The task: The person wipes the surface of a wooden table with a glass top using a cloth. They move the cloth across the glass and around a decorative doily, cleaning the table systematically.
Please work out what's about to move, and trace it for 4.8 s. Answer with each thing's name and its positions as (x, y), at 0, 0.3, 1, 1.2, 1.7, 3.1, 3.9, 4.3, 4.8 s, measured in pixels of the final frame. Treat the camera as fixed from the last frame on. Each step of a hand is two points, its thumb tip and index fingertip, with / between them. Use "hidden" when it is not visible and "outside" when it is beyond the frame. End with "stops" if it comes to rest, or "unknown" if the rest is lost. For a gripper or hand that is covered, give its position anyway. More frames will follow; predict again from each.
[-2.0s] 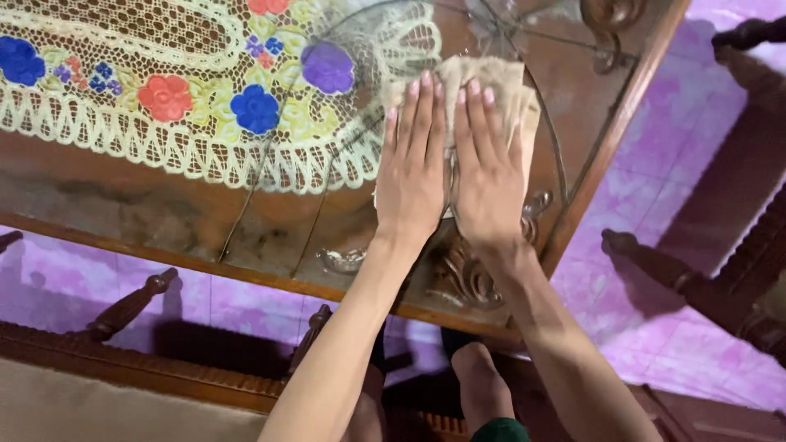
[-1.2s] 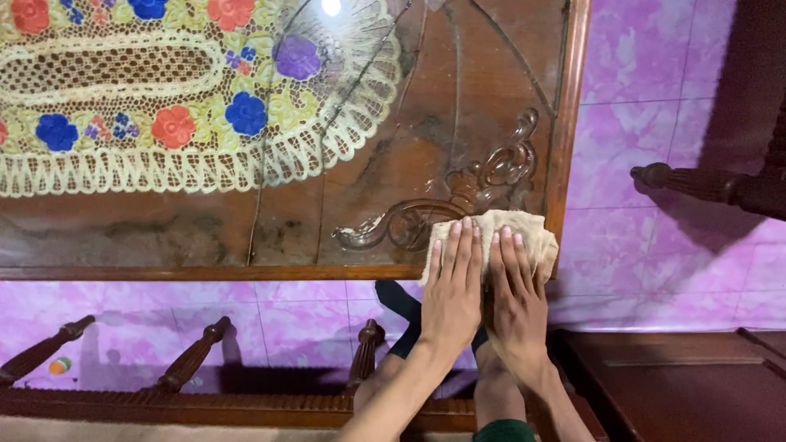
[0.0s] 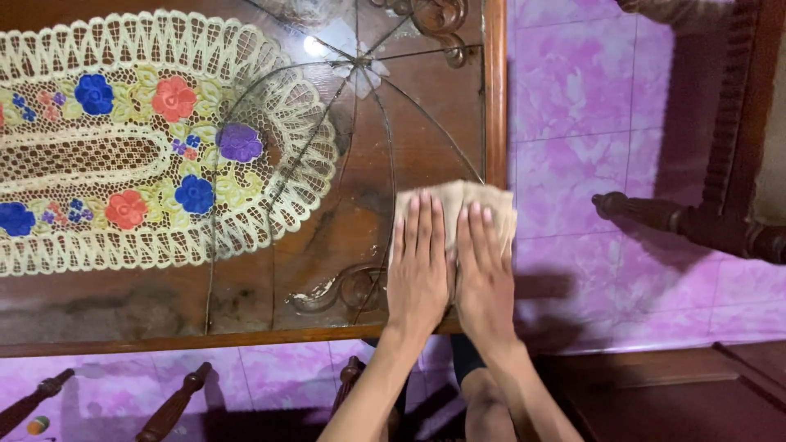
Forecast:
beige cleaning cloth: (452, 239) (450, 276) (459, 191) (456, 240) (453, 189) (455, 117) (454, 39) (458, 133) (456, 78)
left hand: (454, 248)/(439, 202) (447, 292)/(439, 251) (460, 203)/(451, 159) (457, 250)/(450, 206) (448, 195)/(444, 152) (455, 134)/(443, 87) (447, 59)/(442, 2) (461, 150)/(448, 104) (449, 88)/(447, 36)
right hand: (452, 256)/(462, 212) (448, 292)/(457, 251) (464, 202)/(471, 160) (464, 255)/(469, 213) (469, 198)/(458, 155) (460, 132)/(456, 90) (469, 51)/outside (466, 153)/(461, 108) (473, 86)/(463, 35)

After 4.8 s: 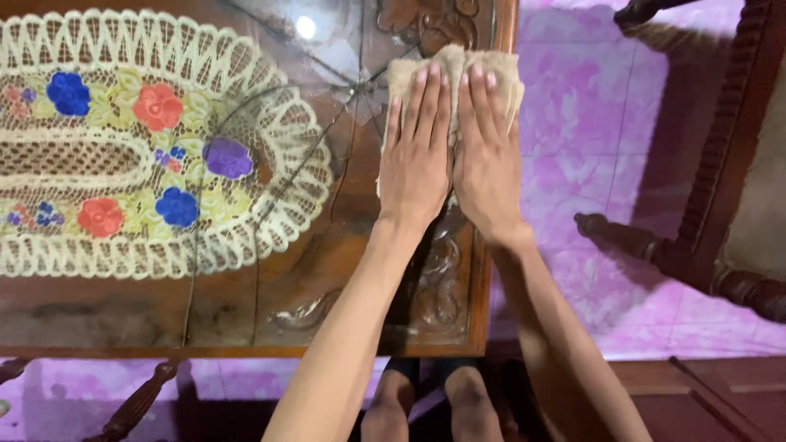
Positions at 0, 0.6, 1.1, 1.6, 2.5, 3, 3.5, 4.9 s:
beige cleaning cloth: (452, 120) (454, 210) (481, 30) (479, 121) (466, 112) (476, 38) outside outside
left hand: (444, 129)/(447, 78) (449, 224)/(451, 178) (468, 56)/outside (481, 145)/(471, 87) (458, 137)/(453, 78) (473, 55)/outside outside outside
right hand: (468, 130)/(463, 80) (467, 224)/(463, 179) (497, 38)/outside (497, 139)/(487, 87) (475, 129)/(467, 81) (497, 42)/outside outside outside

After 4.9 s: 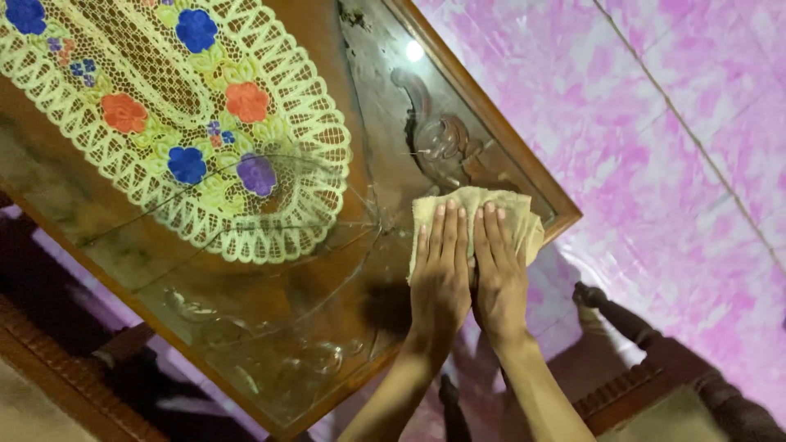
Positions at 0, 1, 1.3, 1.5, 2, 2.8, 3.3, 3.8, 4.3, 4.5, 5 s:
beige cleaning cloth: (473, 238) (500, 193) (445, 126) (454, 135) (510, 200) (467, 132) (418, 75) (427, 78) outside (355, 3) outside
left hand: (472, 251)/(463, 210) (503, 201)/(471, 166) (456, 131)/(416, 93) (466, 145)/(426, 108) (519, 212)/(485, 177) (483, 146)/(442, 104) (428, 85)/(385, 43) (439, 94)/(400, 57) outside (361, 11)/outside outside
right hand: (470, 249)/(476, 211) (511, 208)/(489, 164) (459, 121)/(427, 89) (469, 135)/(439, 99) (524, 202)/(500, 171) (480, 142)/(454, 103) (425, 66)/(392, 33) (442, 78)/(407, 43) outside (371, 3)/outside outside

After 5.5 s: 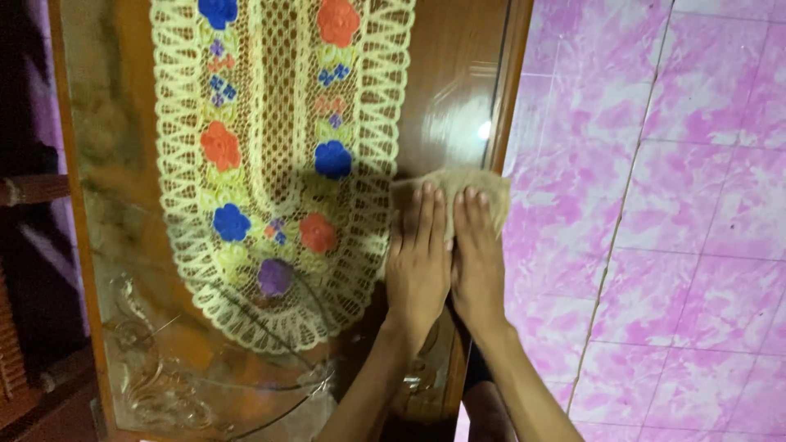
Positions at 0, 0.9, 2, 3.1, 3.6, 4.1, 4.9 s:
beige cleaning cloth: (448, 223) (453, 192) (459, 91) outside (418, 109) (362, 57) (362, 115)
left hand: (450, 237)/(443, 192) (449, 202)/(446, 155) (455, 106)/(443, 53) outside (418, 130)/(385, 90) (366, 70)/(321, 55) (374, 153)/(316, 130)
right hand: (456, 239)/(455, 195) (459, 205)/(459, 155) (474, 84)/(455, 43) outside (435, 133)/(391, 79) (370, 59)/(321, 35) (377, 103)/(323, 118)

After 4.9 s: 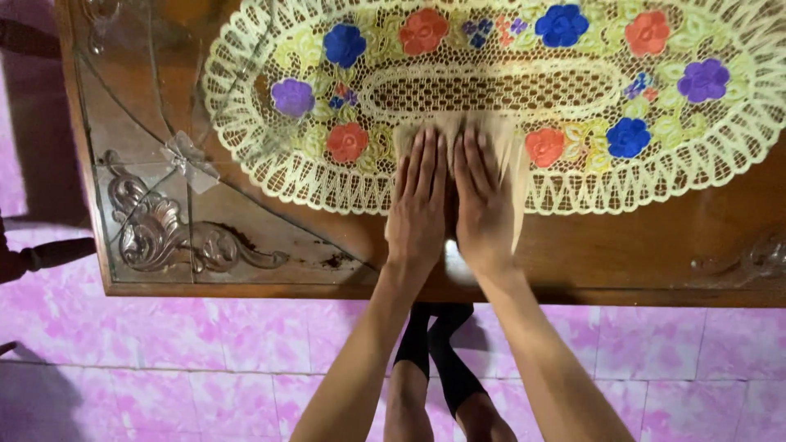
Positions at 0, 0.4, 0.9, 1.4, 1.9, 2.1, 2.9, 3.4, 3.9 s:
beige cleaning cloth: (458, 179) (452, 197) (430, 89) (459, 165) (497, 232) (471, 193) (559, 260) (492, 222) (596, 271)
left hand: (425, 192)/(442, 139) (418, 208)/(436, 159) (417, 97)/(406, 45) (439, 185)/(429, 134) (489, 239)/(465, 206) (454, 205)/(433, 174) (565, 264)/(522, 251) (495, 226)/(454, 222) (611, 282)/(560, 282)
right hand: (469, 190)/(452, 143) (461, 202)/(450, 166) (434, 96)/(427, 46) (471, 173)/(448, 130) (496, 217)/(484, 186) (466, 191)/(446, 165) (568, 264)/(538, 242) (486, 215)/(458, 203) (597, 271)/(568, 262)

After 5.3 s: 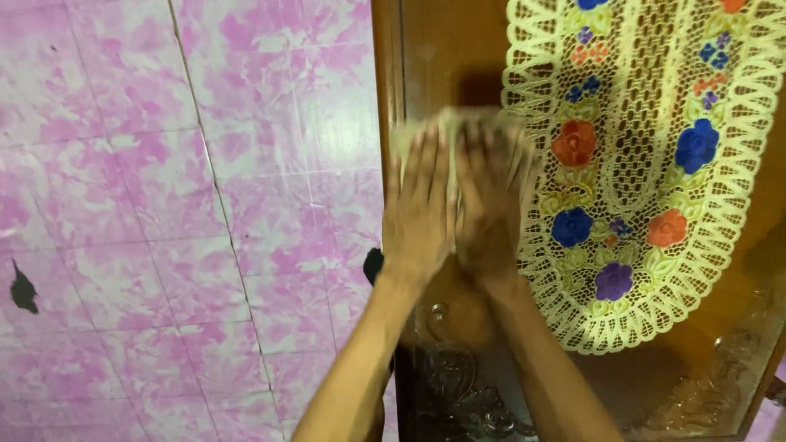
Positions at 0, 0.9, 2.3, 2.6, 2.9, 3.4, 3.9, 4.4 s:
beige cleaning cloth: (458, 176) (452, 253) (444, 228) (438, 181) (438, 197) (440, 201) (449, 281) (448, 324)
left hand: (452, 186)/(445, 138) (443, 262)/(439, 217) (439, 246)/(430, 199) (435, 191)/(424, 141) (434, 216)/(421, 169) (431, 212)/(417, 173) (440, 293)/(430, 257) (439, 335)/(429, 299)
right hand: (453, 180)/(458, 136) (454, 258)/(452, 221) (447, 239)/(439, 200) (435, 187)/(432, 138) (433, 209)/(435, 163) (452, 197)/(435, 170) (456, 282)/(441, 255) (446, 327)/(442, 298)

